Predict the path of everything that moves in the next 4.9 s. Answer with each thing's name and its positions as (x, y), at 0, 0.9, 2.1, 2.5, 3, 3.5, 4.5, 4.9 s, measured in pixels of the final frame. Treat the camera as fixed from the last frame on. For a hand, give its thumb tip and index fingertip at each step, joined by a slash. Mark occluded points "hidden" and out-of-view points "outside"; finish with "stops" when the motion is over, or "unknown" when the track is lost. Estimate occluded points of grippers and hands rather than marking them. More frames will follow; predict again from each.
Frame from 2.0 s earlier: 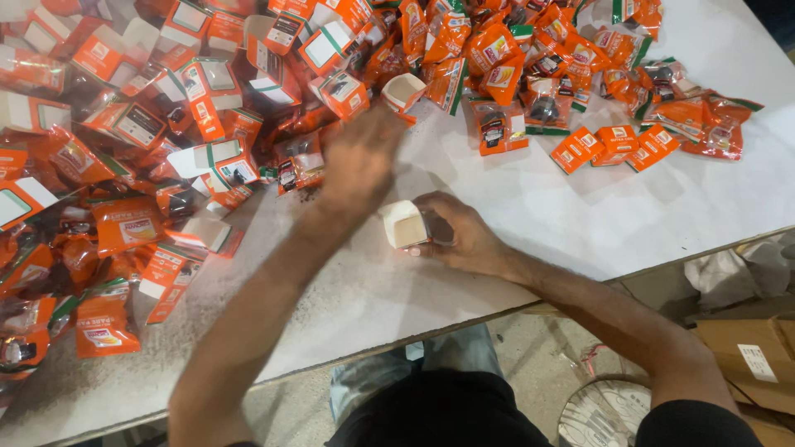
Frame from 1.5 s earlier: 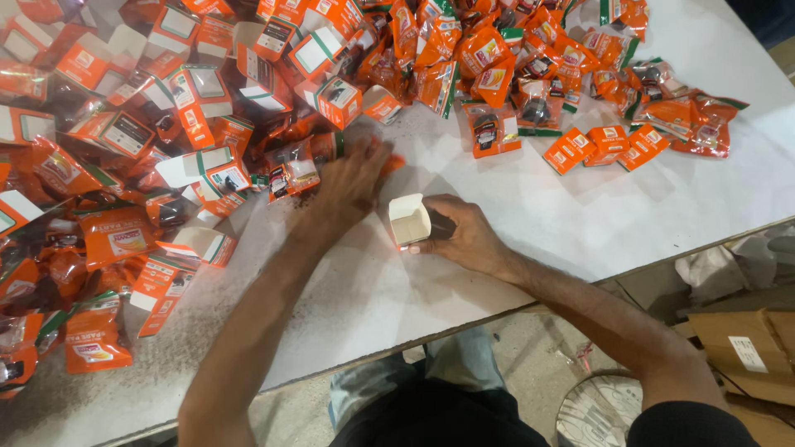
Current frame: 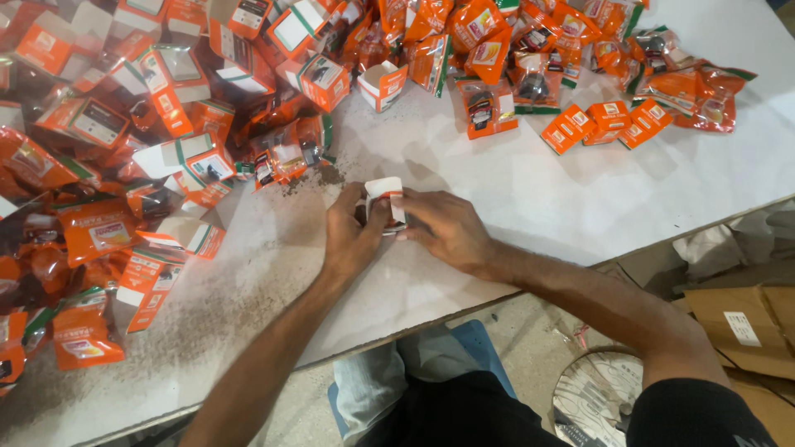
small orange carton: (386, 207) (391, 213) (538, 138) stops
small orange carton: (383, 84) (383, 84) (389, 183) (314, 212) (376, 167) (366, 185) (366, 188) (364, 192)
orange plastic packet: (289, 154) (289, 154) (289, 154) (297, 150) (312, 187) (373, 197) (370, 194) (365, 196)
left hand: (385, 204)/(383, 199) (392, 231)/(387, 214) (375, 196)/(374, 181) (287, 190)/(290, 134) (324, 194)/(283, 165) (370, 216)/(366, 193) (368, 181)/(368, 171) (349, 187)/(366, 180)
right hand: (401, 238)/(398, 198) (399, 234)/(412, 196) (413, 210)/(407, 167) (341, 251)/(330, 182) (375, 203)/(369, 154) (377, 226)/(373, 179) (377, 220)/(383, 162) (385, 219)/(383, 162)

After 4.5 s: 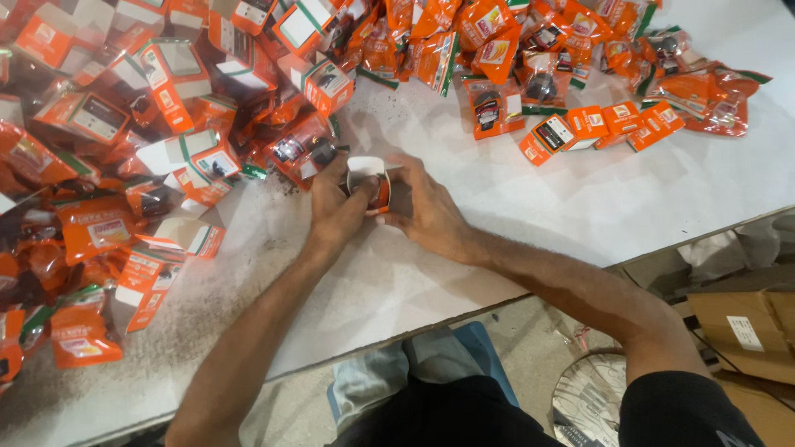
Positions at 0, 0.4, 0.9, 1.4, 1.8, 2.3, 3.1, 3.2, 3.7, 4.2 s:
small orange carton: (369, 187) (367, 191) (372, 192) (377, 196) (381, 201) (468, 111) stops
small orange carton: (323, 83) (323, 83) (323, 83) (323, 83) (323, 83) (370, 104) (376, 194) (382, 195) (371, 192) (368, 193)
orange plastic packet: (302, 149) (302, 149) (302, 149) (302, 149) (302, 149) (302, 149) (342, 195) (374, 195) (374, 197) (366, 196)
left hand: (371, 181)/(371, 170) (352, 186)/(369, 180) (363, 182)/(368, 169) (370, 212)/(370, 196) (383, 229)/(382, 207) (373, 152)/(374, 113) (345, 208)/(329, 187) (362, 216)/(366, 196) (366, 192)/(346, 163) (363, 192)/(367, 186)
right hand: (380, 220)/(387, 162) (388, 219)/(387, 162) (393, 219)/(380, 181) (388, 218)/(391, 178) (385, 221)/(374, 167) (397, 177)/(415, 115) (387, 222)/(386, 181) (386, 219)/(384, 182) (384, 227)/(378, 179) (386, 223)/(375, 187)

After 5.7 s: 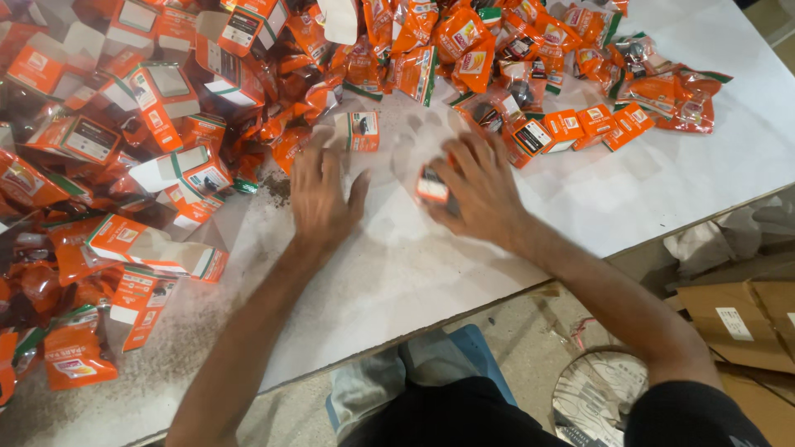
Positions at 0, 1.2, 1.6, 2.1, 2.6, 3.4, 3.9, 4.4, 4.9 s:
small orange carton: (435, 186) (542, 128) stops
small orange carton: (354, 130) (370, 199) (367, 203) (357, 200) (361, 203) (370, 213) (382, 195) (455, 117) (455, 117)
small orange carton: (185, 174) (185, 174) (185, 174) (185, 174) (185, 174) (185, 174) (185, 174) (352, 181) (366, 201)
orange plastic packet: (291, 149) (316, 165) (363, 210) (357, 204) (359, 206) hidden hidden hidden hidden
orange plastic packet: hidden hidden (275, 143) (275, 143) (275, 143) (275, 143) (275, 143) (275, 143) (305, 166)
left hand: (367, 170)/(340, 134) (300, 179)/(312, 142) (357, 224)/(366, 206) (360, 198)/(342, 174) (341, 205)/(353, 198) (369, 222)/(367, 210) (331, 220)/(322, 190) (355, 220)/(368, 194) (306, 173)/(315, 147)
right hand: (433, 200)/(441, 159) (379, 229)/(378, 190) (375, 235)/(371, 195) (371, 238)/(368, 188) (376, 234)/(368, 198) (380, 231)/(388, 192) (393, 211)/(382, 171) (376, 227)/(373, 165) (375, 229)/(374, 185)

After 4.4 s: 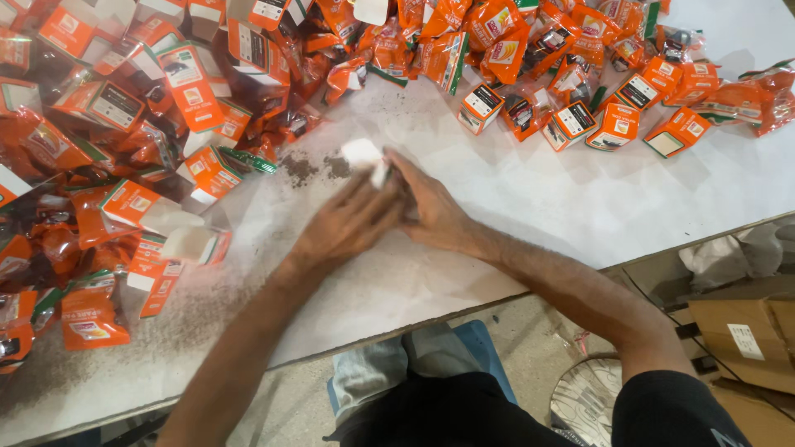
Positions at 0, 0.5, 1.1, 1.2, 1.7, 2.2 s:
small orange carton: (370, 166) (382, 188) (385, 190) (385, 188) (378, 189) (376, 188)
orange plastic packet: (293, 123) (323, 148) (388, 200) (393, 200) (383, 198) (377, 195)
left hand: (369, 206)/(385, 181) (323, 156)/(334, 130) (381, 219)/(382, 185) (385, 214)/(386, 186) (381, 187)/(357, 161) (362, 195)/(373, 186)
right hand: (390, 215)/(392, 152) (388, 217)/(391, 172) (389, 225)/(385, 181) (389, 223)/(386, 181) (391, 225)/(393, 178) (396, 218)/(381, 184)

